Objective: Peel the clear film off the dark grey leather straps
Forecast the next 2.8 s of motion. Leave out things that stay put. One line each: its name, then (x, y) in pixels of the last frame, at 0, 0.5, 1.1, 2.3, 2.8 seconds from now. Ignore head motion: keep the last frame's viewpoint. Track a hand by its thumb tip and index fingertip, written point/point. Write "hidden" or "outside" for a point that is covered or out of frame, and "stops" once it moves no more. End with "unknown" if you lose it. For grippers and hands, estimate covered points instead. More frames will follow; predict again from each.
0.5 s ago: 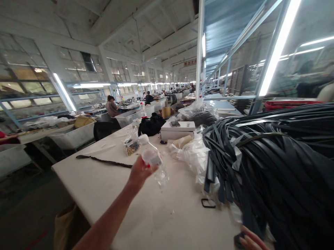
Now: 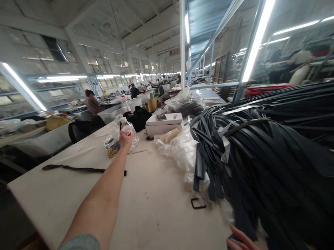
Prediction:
strip of clear film: hidden hidden hidden (188, 131) outside
left hand: (131, 131)/(127, 130) (139, 155)/(136, 149) outside/(147, 221) (190, 143)/(190, 143) unknown

